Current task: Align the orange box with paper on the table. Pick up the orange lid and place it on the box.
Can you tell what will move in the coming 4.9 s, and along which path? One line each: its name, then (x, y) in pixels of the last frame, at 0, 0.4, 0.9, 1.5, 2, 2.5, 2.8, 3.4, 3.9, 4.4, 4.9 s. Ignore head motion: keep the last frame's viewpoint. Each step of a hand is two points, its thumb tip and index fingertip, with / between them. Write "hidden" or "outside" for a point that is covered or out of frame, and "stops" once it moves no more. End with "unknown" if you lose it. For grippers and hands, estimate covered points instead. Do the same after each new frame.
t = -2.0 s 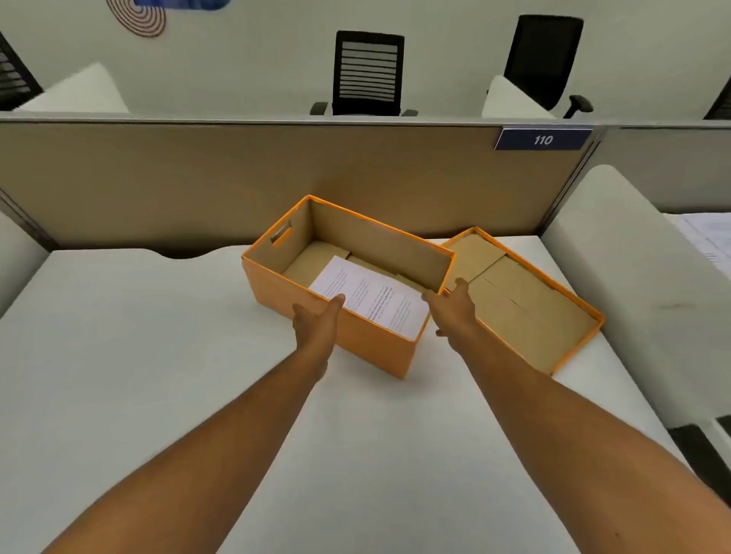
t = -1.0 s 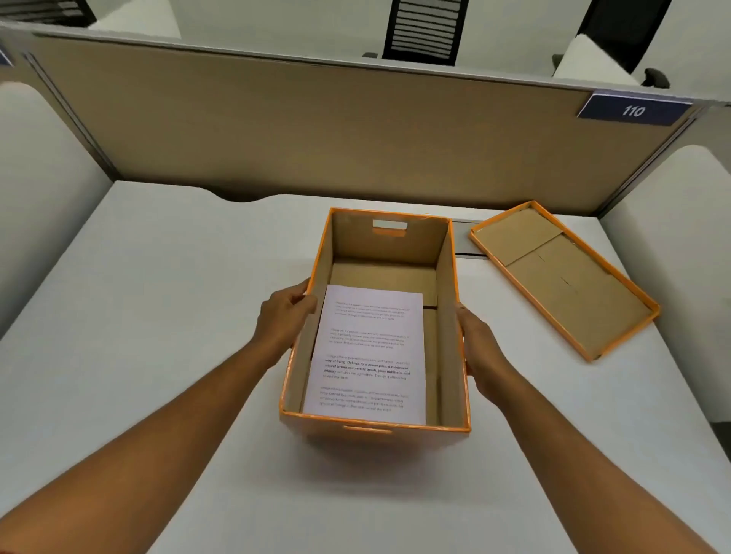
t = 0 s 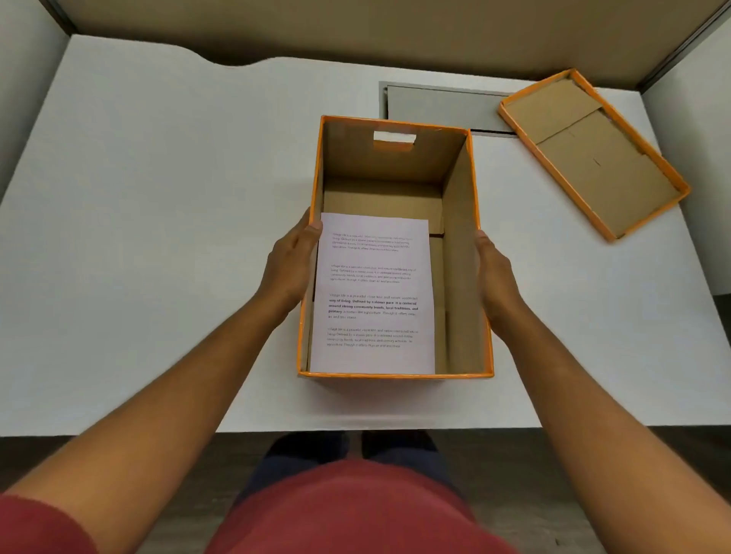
orange cardboard box: (395, 251) (392, 271) (382, 272) (377, 277) (374, 284) stops
orange box lid: (594, 153) (594, 153) (594, 153) (594, 153) (594, 153) (594, 153) (594, 153) (555, 232) (551, 254) (577, 214) (560, 203)
left hand: (319, 218)/(321, 210) (311, 245)/(306, 232) (297, 229)/(304, 228) (294, 236)/(313, 237) (334, 230)/(319, 188) (559, 252)/(560, 222) (569, 260)/(562, 231) (559, 293)/(556, 265) (562, 314)/(558, 286) (655, 241)/(605, 233) (667, 244)/(668, 236)
right hand: (476, 230)/(455, 227) (471, 251)/(452, 253) (467, 241)/(454, 250) (465, 245)/(457, 254) (461, 245)/(446, 253) (594, 222)/(610, 207) (578, 250)/(592, 224) (589, 289)/(581, 262) (631, 281)/(647, 265) (712, 229)/outside (665, 248)/(662, 223)

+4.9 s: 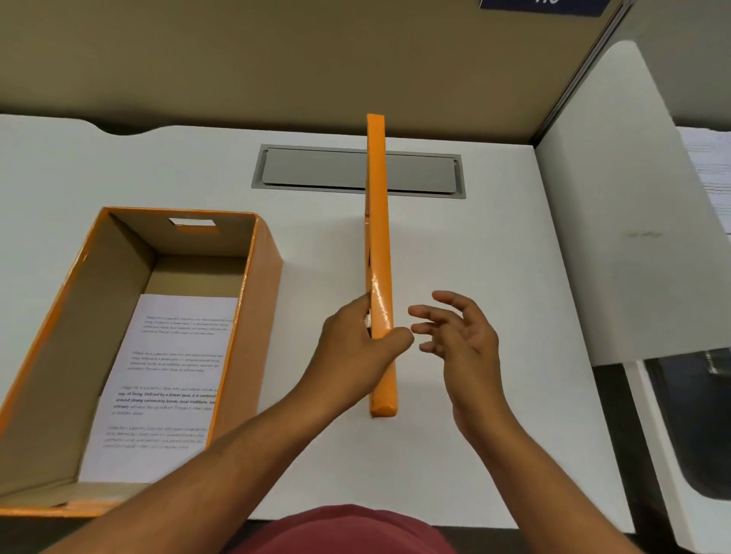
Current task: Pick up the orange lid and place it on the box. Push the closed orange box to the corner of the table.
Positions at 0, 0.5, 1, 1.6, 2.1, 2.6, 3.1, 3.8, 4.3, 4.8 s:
orange box lid: (380, 265) (367, 269) (219, 301) (227, 332) (226, 338) (253, 335) (253, 339) (208, 335) (200, 331) (199, 327)
left hand: (410, 322)/(400, 314) (254, 354)/(241, 251) outside (21, 354)/(21, 319) (51, 354)/(41, 329) (82, 203)/(93, 184) (86, 201)/(98, 192) (12, 360)/(35, 321) (35, 354)/(40, 317) (36, 350)/(47, 315)
right hand: (443, 322)/(435, 295) (432, 241)/(428, 241) (234, 241)/(241, 241) (222, 270)/(255, 260) (224, 272)/(255, 263) (230, 215)/(250, 201) (239, 213)/(253, 210) (161, 366)/(223, 332) (174, 364)/(233, 329) (149, 363)/(230, 318)

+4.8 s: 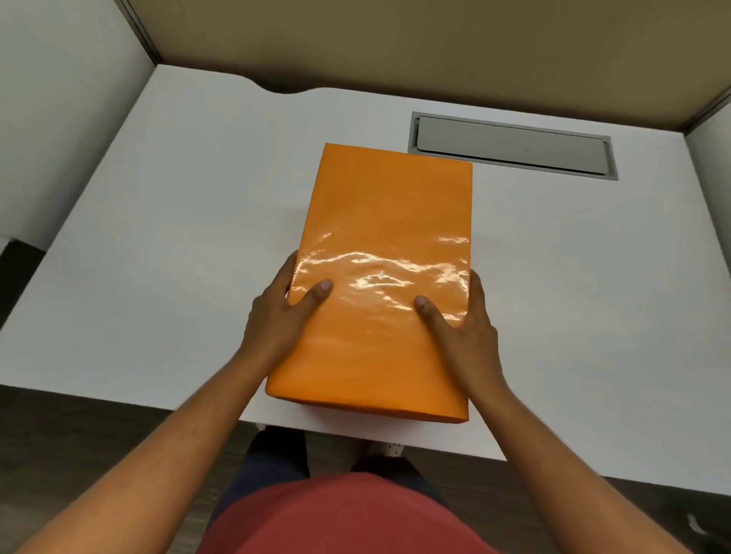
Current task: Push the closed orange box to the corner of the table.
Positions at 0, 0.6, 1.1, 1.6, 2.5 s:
orange cardboard box: (382, 288) (205, 215) (120, 179) (112, 172) (132, 90)
orange box lid: (383, 278) (189, 192) (102, 155) (85, 144) (109, 54)
left hand: (325, 275)/(306, 248) (126, 182)/(127, 165) (42, 144)/(46, 130) (66, 183)/(75, 160) (96, 85)/(94, 64)
right hand: (422, 296)/(471, 266) (214, 202)/(278, 184) (122, 157)/(190, 145) (101, 194)/(126, 155) (119, 92)/(144, 68)

